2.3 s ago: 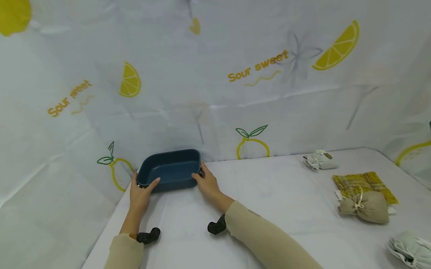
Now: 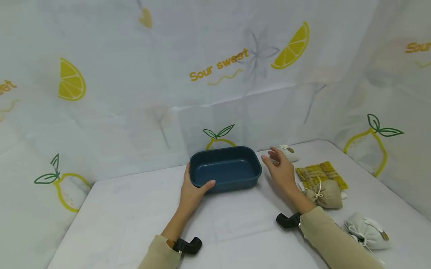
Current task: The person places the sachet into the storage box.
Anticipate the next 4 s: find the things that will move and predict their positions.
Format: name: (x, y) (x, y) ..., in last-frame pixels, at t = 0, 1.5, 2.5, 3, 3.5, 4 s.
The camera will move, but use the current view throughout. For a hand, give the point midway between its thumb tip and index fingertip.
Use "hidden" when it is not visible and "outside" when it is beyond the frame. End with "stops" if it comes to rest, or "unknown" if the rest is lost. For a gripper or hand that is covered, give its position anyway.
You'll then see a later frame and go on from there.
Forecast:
white drawstring sachet: (288, 153) (281, 151) (246, 143) (237, 155) (235, 167) (236, 168)
right hand: (272, 152) (281, 148) (244, 141) (236, 155) (237, 169) (235, 165)

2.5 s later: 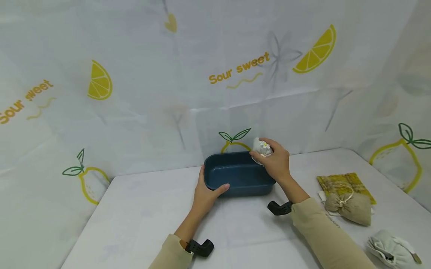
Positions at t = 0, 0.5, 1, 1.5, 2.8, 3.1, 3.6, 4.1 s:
white drawstring sachet: (263, 147) (253, 160) (250, 171) (251, 172) (260, 175) stops
right hand: (261, 146) (252, 159) (252, 173) (250, 170) (326, 186) (360, 200) (370, 223) (366, 239)

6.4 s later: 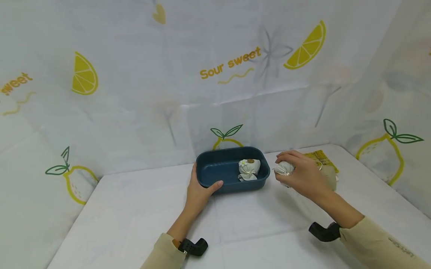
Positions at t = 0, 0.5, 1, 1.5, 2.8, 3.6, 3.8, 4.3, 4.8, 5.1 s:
white drawstring sachet: (284, 170) (258, 159) (232, 161) (225, 171) (234, 172) stops
beige drawstring sachet: (329, 176) (329, 176) (329, 176) (329, 176) (329, 176) (329, 176) (329, 176) (320, 173) (323, 172) (326, 170)
right hand: (282, 169) (254, 159) (231, 161) (226, 177) (260, 157) (310, 162) (312, 163) (317, 168) (320, 170) (321, 167)

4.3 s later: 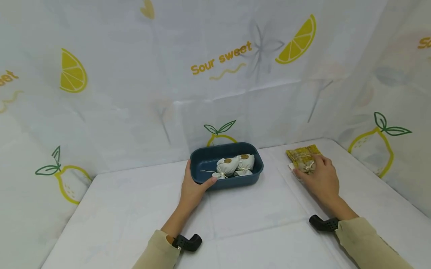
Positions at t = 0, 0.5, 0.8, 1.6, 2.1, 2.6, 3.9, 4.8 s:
beige drawstring sachet: (308, 167) (311, 165) (313, 163) (275, 148) (234, 141) (205, 157) (205, 170) (206, 170)
right hand: (310, 163) (312, 164) (313, 161) (272, 147) (231, 143) (203, 161) (212, 158) (275, 140)

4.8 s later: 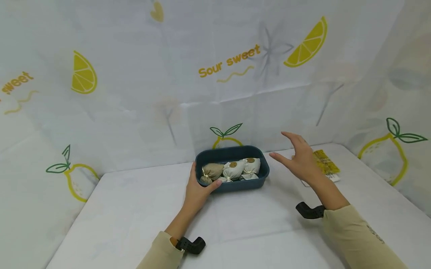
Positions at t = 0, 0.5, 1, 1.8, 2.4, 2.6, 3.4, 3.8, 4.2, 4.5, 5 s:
yellow plaid sachet: (323, 162) (323, 162) (323, 162) (308, 158) (305, 158) (305, 155) (263, 153) (230, 160) (215, 169) stops
right hand: (282, 144) (307, 144) (313, 152) (314, 157) (313, 156) (312, 152) (265, 150) (232, 159) (216, 169) (213, 171) (216, 174)

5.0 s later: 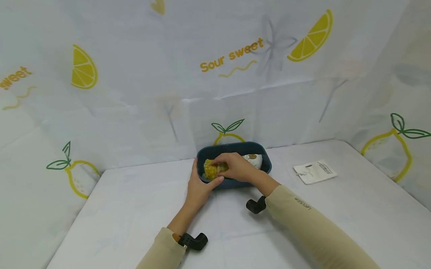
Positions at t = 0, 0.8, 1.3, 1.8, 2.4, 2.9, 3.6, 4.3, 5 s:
flat white sachet packet: (315, 172) (315, 172) (315, 172) (315, 172) (307, 169) (312, 167) (277, 154) (248, 166) (244, 165)
right hand: (218, 171) (260, 157) (294, 151) (308, 160) (311, 164) (310, 161) (275, 150) (249, 162) (246, 167)

